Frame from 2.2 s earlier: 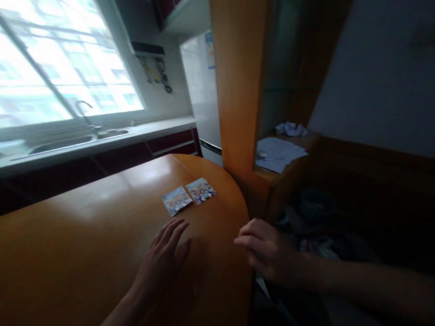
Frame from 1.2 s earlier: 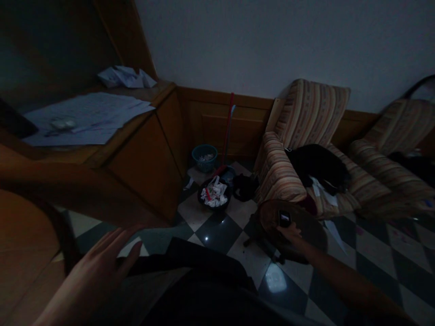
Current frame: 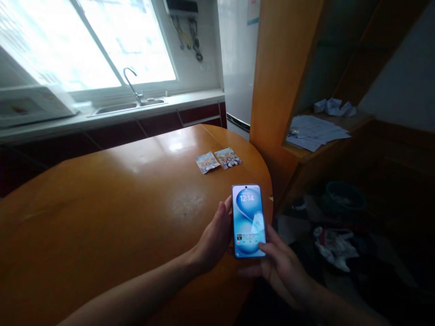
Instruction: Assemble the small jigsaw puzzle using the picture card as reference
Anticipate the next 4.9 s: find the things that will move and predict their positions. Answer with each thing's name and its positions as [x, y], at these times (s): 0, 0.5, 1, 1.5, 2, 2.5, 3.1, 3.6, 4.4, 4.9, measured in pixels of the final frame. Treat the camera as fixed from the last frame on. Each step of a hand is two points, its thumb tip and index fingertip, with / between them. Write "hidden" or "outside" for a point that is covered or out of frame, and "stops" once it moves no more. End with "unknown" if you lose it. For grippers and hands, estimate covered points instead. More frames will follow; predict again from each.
smartphone: [249, 221] [238, 231] [235, 228] [233, 228] stops
left hand: [226, 199]/[246, 193] [216, 199]/[230, 201] [217, 211]/[230, 194] [219, 216]/[225, 190] [220, 215]/[224, 191] [221, 221]/[224, 191] [219, 213]/[224, 192] [219, 211]/[225, 192] [217, 205]/[225, 191] [220, 211]/[224, 192]
right hand: [259, 243]/[250, 221] [247, 246]/[243, 217] [244, 245]/[237, 217] [240, 250]/[234, 219] [237, 252]/[231, 218] [237, 258]/[232, 218] [234, 259]/[231, 219] [230, 255]/[232, 219] [232, 265]/[232, 219] [234, 252]/[232, 218]

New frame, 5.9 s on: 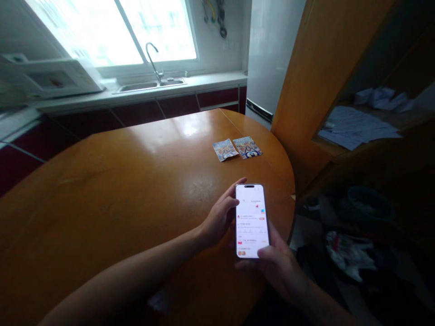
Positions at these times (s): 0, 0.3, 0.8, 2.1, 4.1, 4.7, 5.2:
smartphone: [252, 221] [252, 221] [252, 221] [251, 220] outside hidden hidden
small cartoon jigsaw puzzle: [247, 147] [247, 147] [247, 147] [247, 147] [247, 147] [243, 148] [212, 162]
cartoon picture card: [225, 149] [225, 149] [225, 149] [225, 149] [225, 149] [224, 149] [173, 168]

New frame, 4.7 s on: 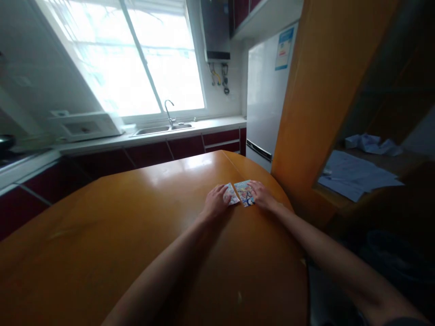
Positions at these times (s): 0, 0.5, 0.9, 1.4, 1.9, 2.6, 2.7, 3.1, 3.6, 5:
small cartoon jigsaw puzzle: [247, 193] [215, 208] [158, 241] [159, 242] [159, 243] [163, 258] [162, 261] [152, 269] [156, 268] [157, 266]
cartoon picture card: [228, 195] [175, 217] [97, 258] [92, 261] [92, 245] stops
left hand: [229, 195]/[229, 188] [179, 224]/[179, 211] [106, 261]/[114, 242] [125, 240]/[120, 231] [149, 237]/[145, 233] [150, 246]/[149, 239] [147, 245]/[149, 241] [140, 239]/[146, 236] [147, 239]/[152, 239] [147, 236]/[146, 230]
right hand: [251, 191]/[247, 184] [208, 210]/[212, 199] [146, 246]/[155, 229] [169, 226]/[166, 220] [160, 239]/[160, 226] [159, 235]/[158, 230] [159, 235]/[158, 234] [156, 237]/[155, 237] [157, 241]/[155, 241] [149, 234]/[148, 235]

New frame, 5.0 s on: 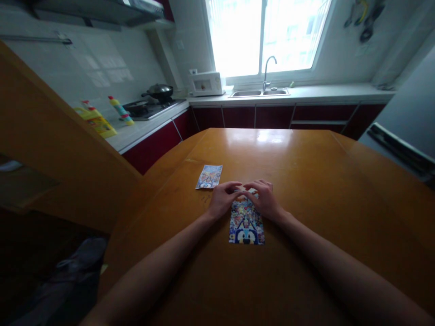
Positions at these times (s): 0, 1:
left hand: [245, 192]/[243, 185] [248, 200]/[250, 197]
right hand: [246, 190]/[244, 191] [256, 196]/[254, 193]

